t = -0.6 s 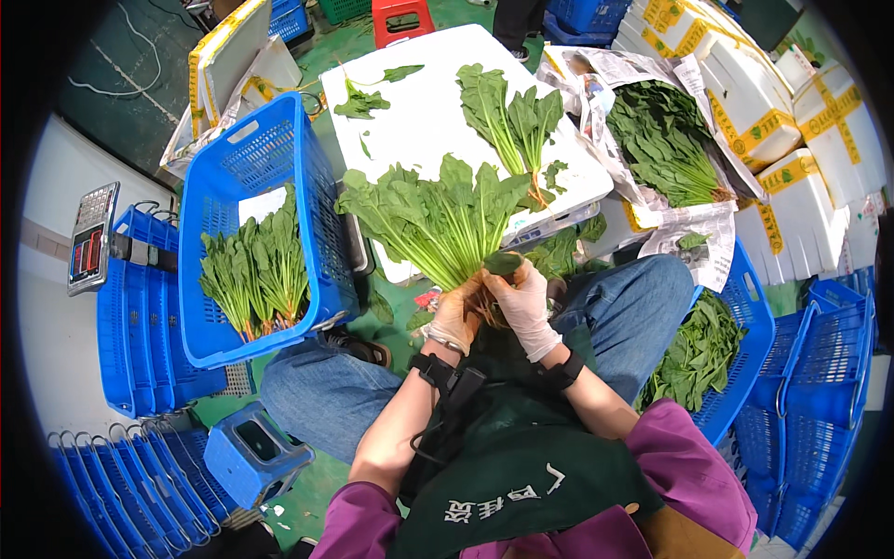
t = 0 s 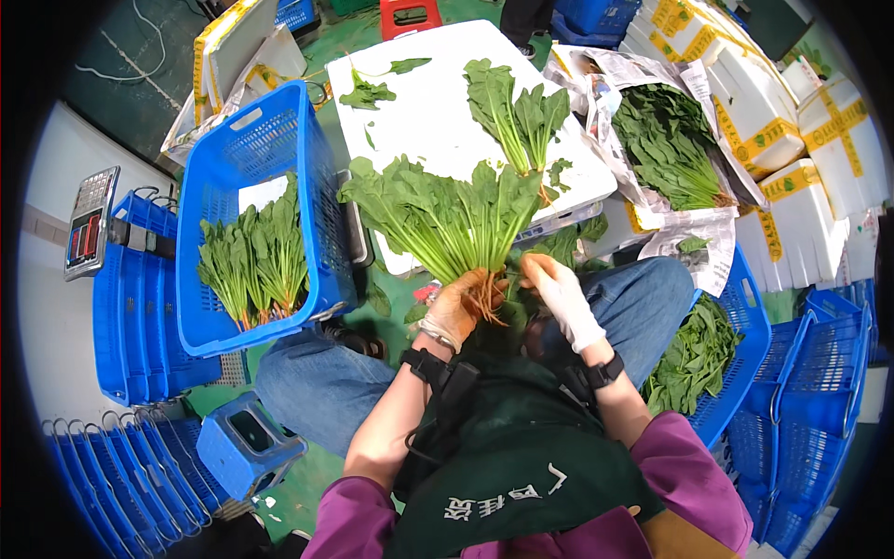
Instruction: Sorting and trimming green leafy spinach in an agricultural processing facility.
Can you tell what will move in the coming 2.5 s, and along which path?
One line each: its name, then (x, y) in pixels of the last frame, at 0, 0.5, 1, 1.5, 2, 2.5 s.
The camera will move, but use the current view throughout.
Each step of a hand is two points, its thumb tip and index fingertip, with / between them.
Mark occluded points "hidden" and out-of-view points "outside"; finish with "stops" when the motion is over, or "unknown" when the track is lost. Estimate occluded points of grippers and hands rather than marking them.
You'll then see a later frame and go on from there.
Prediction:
large spinach bunch with red roots: (447, 224) (425, 221) (411, 232) (143, 220) (163, 163) (194, 219)
left hand: (475, 270)/(487, 266) (463, 272)/(462, 261) (498, 308)/(459, 249) (222, 340)/(217, 311) (213, 376)/(215, 344) (223, 361)/(226, 328)
right hand: (524, 264)/(528, 258) (464, 254)/(469, 243) (475, 258)/(469, 249) (316, 159)/(316, 155) (245, 141)/(237, 109) (312, 113)/(315, 96)

